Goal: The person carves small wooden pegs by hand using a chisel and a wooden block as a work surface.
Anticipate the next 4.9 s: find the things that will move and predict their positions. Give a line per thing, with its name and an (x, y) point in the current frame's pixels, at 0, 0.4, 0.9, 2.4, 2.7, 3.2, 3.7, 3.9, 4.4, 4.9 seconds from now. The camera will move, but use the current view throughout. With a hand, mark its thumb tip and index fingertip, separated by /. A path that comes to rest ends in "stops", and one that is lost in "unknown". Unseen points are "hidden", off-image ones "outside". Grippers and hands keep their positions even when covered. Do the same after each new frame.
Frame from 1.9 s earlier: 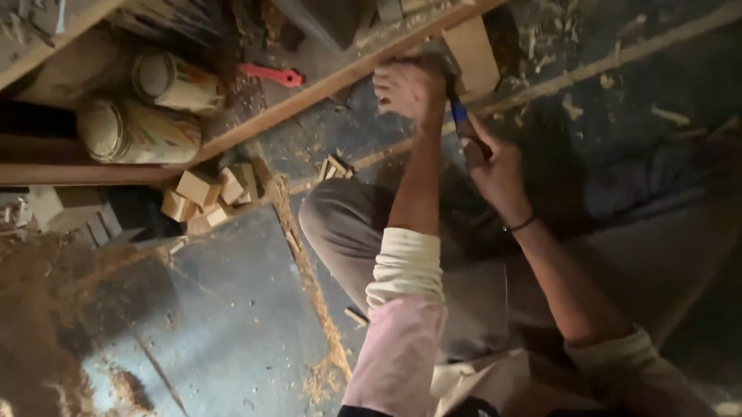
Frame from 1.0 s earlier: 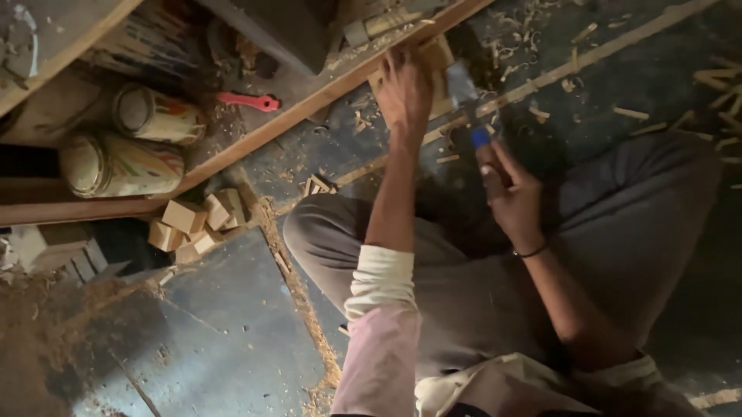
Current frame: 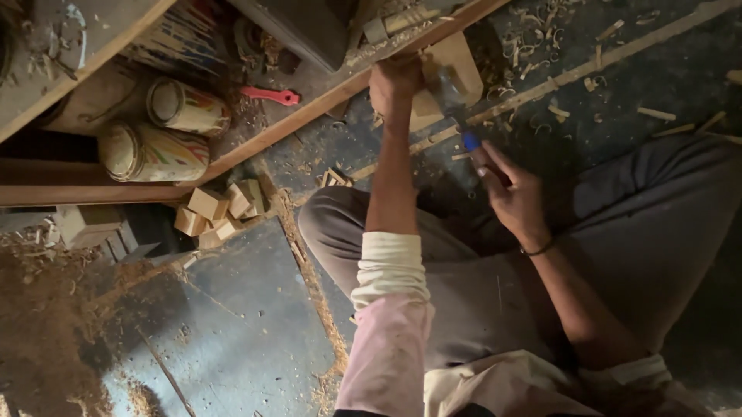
chisel with blue collar: (470, 140) (459, 138) (448, 118) (472, 126) (483, 133) (469, 139) (476, 138) (475, 141) (476, 140) (474, 132)
small wooden peg: (424, 57) (423, 59) hidden (572, 178) (741, 136) hidden hidden hidden hidden hidden
left hand: (416, 57)/(407, 56) (411, 87)/(377, 75) (411, 81)/(383, 89) (565, 178)/(574, 166) (715, 161)/(734, 134) (407, 201)/(407, 186) (318, 270)/(296, 262) (358, 287)/(346, 274) (320, 270)/(310, 266) (413, 114)/(407, 102)
right hand: (483, 169)/(488, 142) (470, 167)/(475, 141) (456, 144)/(456, 119) (485, 161)/(489, 135) (490, 162)/(499, 133) (481, 163)/(480, 142) (488, 166)/(491, 140) (489, 170)/(491, 142) (488, 169)/(492, 142) (485, 160)/(493, 138)

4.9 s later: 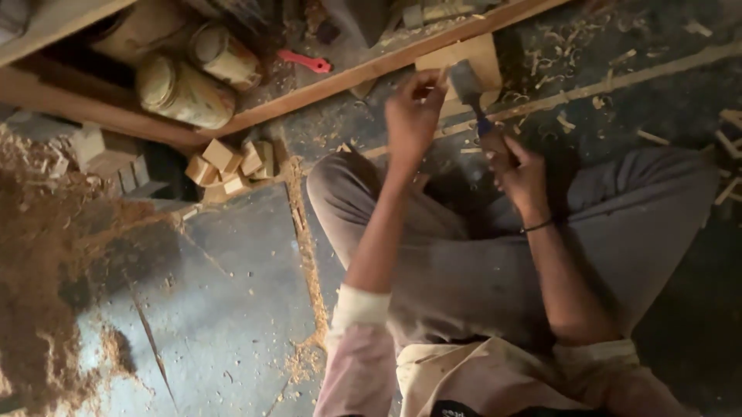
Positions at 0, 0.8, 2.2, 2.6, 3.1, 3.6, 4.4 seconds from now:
chisel with blue collar: (485, 126) (507, 125) (492, 127) (492, 127) (491, 129) (492, 125) (486, 105)
small wooden peg: (442, 79) (455, 52) (463, 58) stops
left hand: (436, 90)/(433, 78) (451, 52)/(440, 57) (464, 77)/(430, 73) (462, 76)/(431, 73) (462, 78)/(430, 74) (457, 81)/(426, 79) (459, 77)/(423, 67)
right hand: (491, 153)/(500, 136) (515, 154)/(511, 147) (500, 158)/(506, 131) (504, 159)/(509, 135) (503, 160)/(507, 137) (503, 156)/(506, 134) (499, 131)/(500, 110)

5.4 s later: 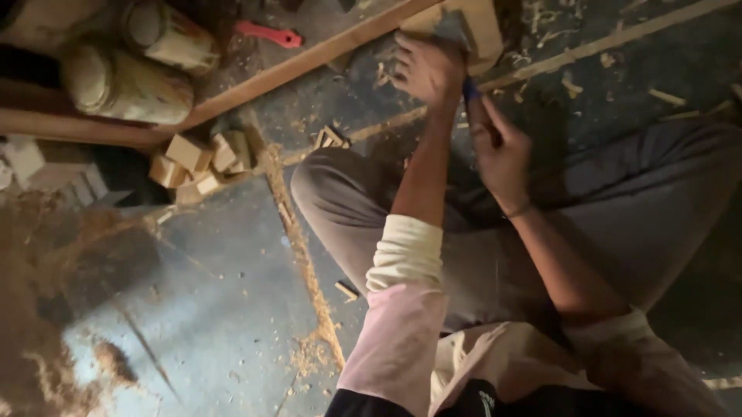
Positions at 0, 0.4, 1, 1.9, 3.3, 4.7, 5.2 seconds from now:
chisel with blue collar: (470, 89) (469, 106) (474, 96) (509, 100) (492, 105) (485, 93) (476, 59)
small wooden peg: (446, 21) (446, 21) (446, 21) (446, 21) outside outside outside
left hand: (440, 43)/(394, 35) (439, 58)/(393, 54) (420, 80)/(391, 76) (452, 67)/(447, 62) (437, 15)/(425, 24) (431, 32)/(408, 24) (442, 29)/(402, 17)
right hand: (481, 127)/(485, 100) (474, 139)/(481, 112) (489, 116)/(491, 98) (509, 138)/(522, 111) (496, 147)/(508, 115) (488, 131)/(497, 99) (479, 99)/(486, 68)

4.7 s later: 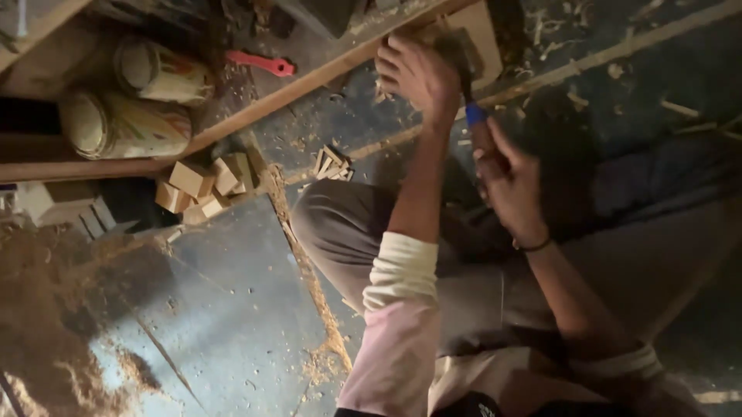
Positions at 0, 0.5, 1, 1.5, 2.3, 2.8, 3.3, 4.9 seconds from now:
chisel with blue collar: (474, 114) (463, 79) (483, 135) (473, 126) (478, 145) (486, 150) (486, 155) (507, 115)
small wooden peg: (444, 24) (444, 24) (444, 24) (444, 24) (444, 24) (470, 68) (578, 86) hidden
left hand: (418, 45)/(394, 40) (429, 43)/(386, 34) (433, 69)/(397, 74) (432, 68)/(390, 69) (437, 90)/(397, 90) (454, 77)/(434, 41) (449, 69)/(450, 53) (665, 163)/(674, 150)
right hand: (479, 153)/(487, 118) (468, 120)/(474, 87) (492, 174)/(500, 140) (480, 161)/(486, 128) (486, 183)/(494, 148) (491, 191)/(500, 156) (489, 192)/(502, 159) (497, 159)/(526, 123)

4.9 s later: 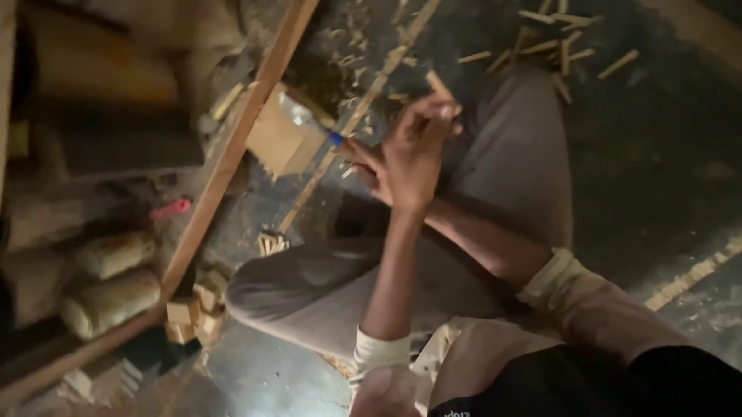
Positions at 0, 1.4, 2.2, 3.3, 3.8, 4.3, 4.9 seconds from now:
small wooden peg: hidden hidden (254, 354) (283, 243) (277, 176) (284, 132) (270, 132)
left hand: (443, 113)/(445, 98) (320, 317)/(322, 309) (246, 361)/(245, 350) (288, 249)/(275, 240) (277, 176)/(268, 173) (280, 149)/(269, 142) (275, 153)/(276, 140)

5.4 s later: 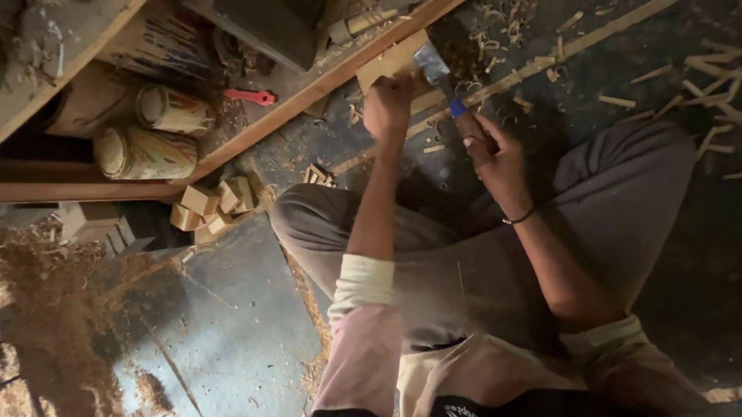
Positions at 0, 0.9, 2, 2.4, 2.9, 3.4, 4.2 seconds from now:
chisel with blue collar: (457, 108) (458, 109) (457, 112) (459, 113) (460, 114) (457, 115) (436, 128)
small wooden peg: (402, 73) (409, 62) hidden hidden (389, 56) (393, 54) (410, 45)
left hand: (404, 76)/(398, 87) (398, 61)/(395, 64) (391, 56)/(397, 48) (390, 67)/(387, 57) (390, 67)/(387, 70) (390, 60)/(390, 75) (408, 50)/(392, 60)
right hand: (467, 139)/(472, 115) (469, 141)/(474, 116) (469, 143)/(476, 119) (469, 143)/(476, 120) (471, 144)/(477, 121) (468, 148)/(472, 123) (447, 163)/(453, 136)

